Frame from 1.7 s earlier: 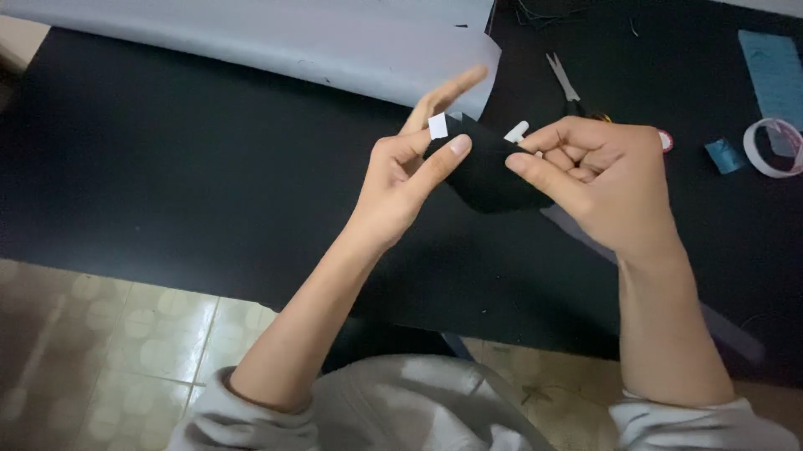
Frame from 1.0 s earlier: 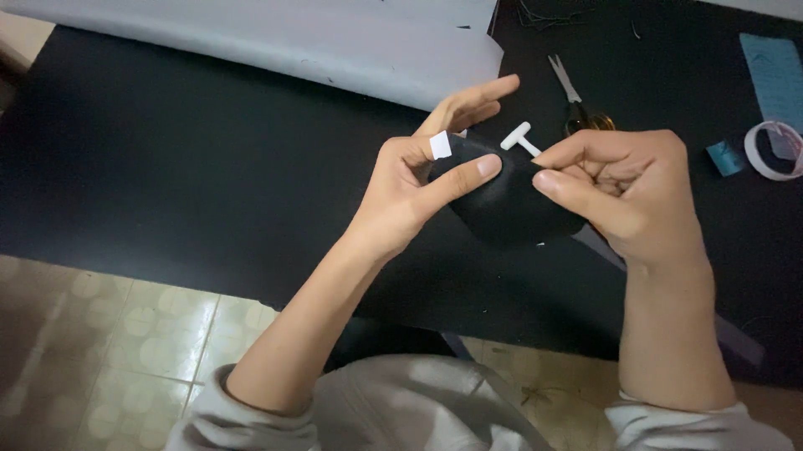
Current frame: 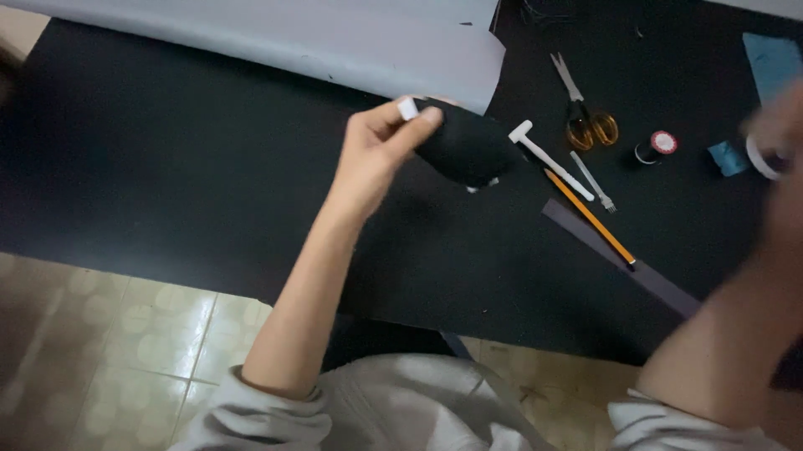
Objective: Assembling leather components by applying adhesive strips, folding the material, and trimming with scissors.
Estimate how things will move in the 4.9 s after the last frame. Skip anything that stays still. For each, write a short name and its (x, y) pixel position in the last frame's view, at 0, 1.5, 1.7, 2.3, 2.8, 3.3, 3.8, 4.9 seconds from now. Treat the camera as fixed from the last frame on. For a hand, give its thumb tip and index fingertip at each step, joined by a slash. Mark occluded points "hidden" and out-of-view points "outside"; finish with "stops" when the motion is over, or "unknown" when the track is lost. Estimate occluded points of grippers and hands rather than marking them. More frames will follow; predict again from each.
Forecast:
black leather piece with white clip: (467, 145) (477, 187) (476, 185) (472, 187) (465, 172) stops
left hand: (432, 115)/(447, 113) (459, 148)/(482, 150) (467, 154)/(485, 152) (464, 149)/(484, 154) (467, 154)/(473, 151) (466, 157)/(464, 149) (475, 163)/(470, 159) (465, 163)/(469, 143)
right hand: (748, 101)/(717, 110) (500, 171)/(493, 168) (498, 172)/(488, 169) (497, 174)/(487, 169) (488, 168)/(480, 165) (484, 166)/(480, 164) (486, 163)/(479, 164) (482, 160)/(472, 166)

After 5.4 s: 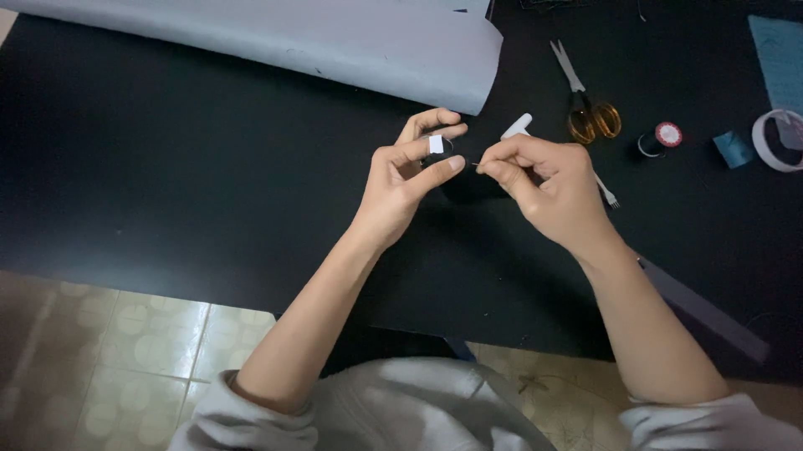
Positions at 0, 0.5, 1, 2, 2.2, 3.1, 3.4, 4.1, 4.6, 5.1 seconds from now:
black leather piece with white clip: (464, 179) (464, 182) (463, 185) (463, 182) (459, 176) (457, 176) (459, 174) (461, 176) (453, 155) (409, 95)
sewing needle with thread: (476, 164) (474, 164) (474, 172) (480, 168) (475, 160) (463, 151) (461, 151) (460, 149) (439, 124) (384, 58)
left hand: (463, 164)/(469, 148) (461, 163)/(465, 146) (463, 175)/(467, 168) (476, 164)/(477, 164) (471, 156)/(472, 157) (471, 144)/(475, 144) (475, 151)/(476, 144) (479, 149)/(481, 144) (446, 124)/(453, 121) (396, 56)/(404, 58)
right hand: (486, 158)/(477, 169) (480, 154)/(473, 166) (484, 156)/(476, 177) (485, 158)/(483, 169) (480, 155)/(478, 162) (475, 153)/(474, 157) (477, 158)/(475, 158) (479, 158)/(475, 167) (515, 127)/(500, 107) (566, 127)/(484, 192)

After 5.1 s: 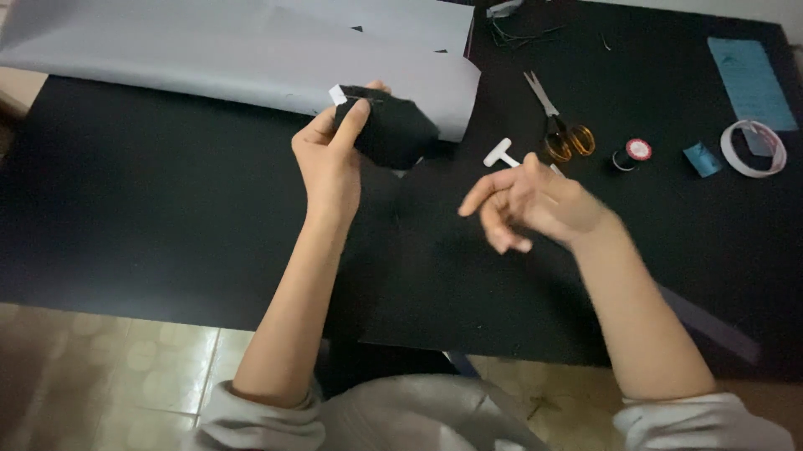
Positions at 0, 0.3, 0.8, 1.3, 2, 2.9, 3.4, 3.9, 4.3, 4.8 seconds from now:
black leather piece with white clip: (391, 129) (419, 184) (438, 207) (440, 222) (441, 240) (332, 120) (342, 123) (452, 173) (453, 188) (454, 188)
sewing needle with thread: (368, 99) (419, 144) (458, 172) (465, 177) hidden hidden hidden hidden (460, 167) (463, 170)
left hand: (378, 97)/(385, 98) (432, 142)/(431, 149) (459, 184)/(458, 182) (471, 192)/(460, 201) (474, 211)/(459, 220) (338, 111)/(337, 116) (333, 110)/(335, 119) (426, 153)/(428, 156) (437, 161)/(452, 160) (442, 166)/(448, 172)
right hand: (533, 149)/(468, 211) (551, 114)/(549, 110) (463, 173)/(461, 176) (471, 168)/(468, 181) (486, 148)/(483, 164) unknown

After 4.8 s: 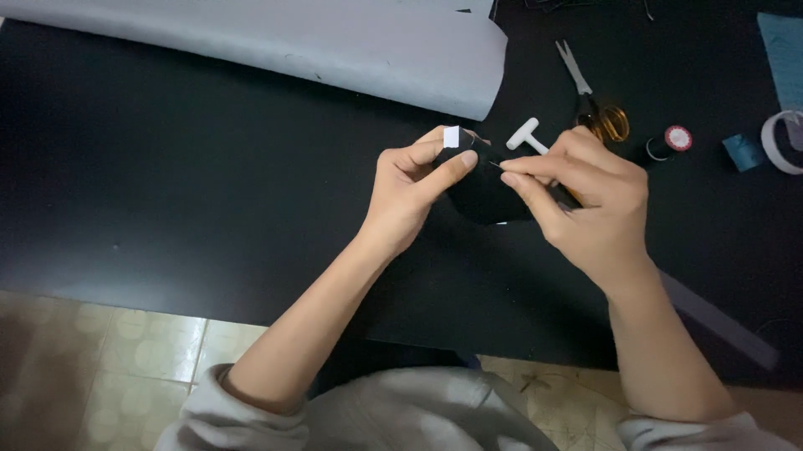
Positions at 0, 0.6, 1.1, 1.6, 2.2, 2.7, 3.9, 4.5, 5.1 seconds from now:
black leather piece with white clip: (484, 185) (483, 184) (482, 188) (486, 197) (480, 199) (476, 197) (487, 166) (399, 112) (448, 184)
sewing needle with thread: (496, 164) (494, 164) (493, 168) (496, 177) (492, 176) (490, 172) (475, 139) (376, 80) (455, 140)
left hand: (472, 159)/(479, 166) (472, 160)/(479, 163) (485, 167)/(487, 159) (482, 172)/(492, 165) (480, 170)/(488, 159) (482, 166)/(483, 160) (464, 140)/(467, 128) (368, 89)/(370, 95) (447, 142)/(440, 158)
right hand: (507, 169)/(505, 167) (508, 166)/(504, 165) (499, 159)/(502, 170) (503, 161)/(506, 177) (496, 164)/(497, 178) (493, 162)/(492, 175) (580, 122)/(527, 105) (514, 164)/(490, 181) (687, 90)/(691, 68)

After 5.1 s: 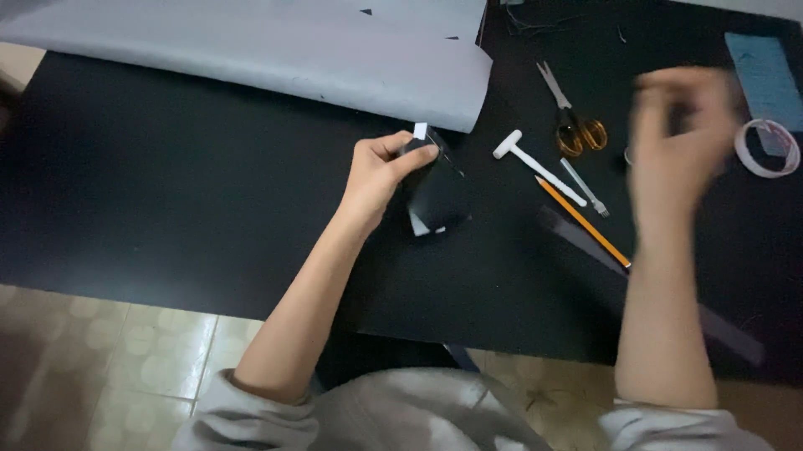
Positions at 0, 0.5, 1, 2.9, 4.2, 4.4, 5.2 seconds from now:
black leather piece with white clip: (437, 188) (444, 200) (442, 188) (387, 125) (475, 182) (476, 187) (460, 196)
sewing needle with thread: (442, 148) (462, 170) (460, 162) hidden hidden hidden (465, 162)
left hand: (434, 150)/(428, 165) (467, 183)/(460, 187) (461, 172)/(456, 180) (355, 100)/(354, 98) (453, 155)/(459, 163) stops
right hand: (646, 99)/(645, 80) (469, 167)/(469, 172) (465, 160)/(467, 164) (791, 155)/(779, 162) (492, 165)/(488, 154) (545, 131)/(523, 105) (479, 173)/(474, 170)

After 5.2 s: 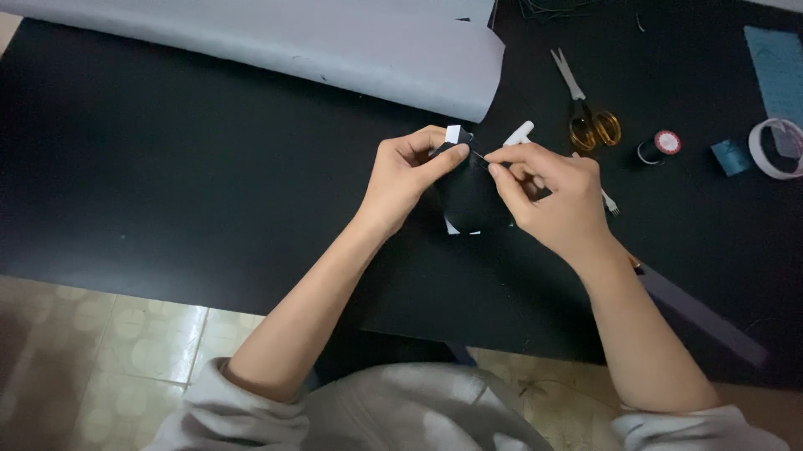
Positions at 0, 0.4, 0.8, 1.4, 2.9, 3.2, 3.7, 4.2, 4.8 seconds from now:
black leather piece with white clip: (472, 190) (470, 188) (468, 183) (463, 171) (470, 172) (471, 176) (464, 186) (468, 200) (459, 198)
sewing needle with thread: (479, 155) (477, 156) (476, 156) (478, 157) (478, 154) (484, 164) (479, 167) (480, 173) (473, 169)
left hand: (469, 152)/(470, 155) (468, 154)/(470, 154) (468, 154)/(471, 152) (472, 157)/(472, 154) (471, 156)/(474, 148) (475, 163)/(479, 163) (472, 162)/(471, 168) (467, 170)/(473, 174) (459, 163)/(455, 174)
right hand: (493, 167)/(488, 164) (493, 165)/(484, 163) (494, 166)/(480, 163) (490, 167)/(479, 163) (484, 157)/(475, 161) (495, 160)/(484, 166) (491, 160)/(479, 177) (491, 160)/(480, 179) (493, 173)/(476, 184)

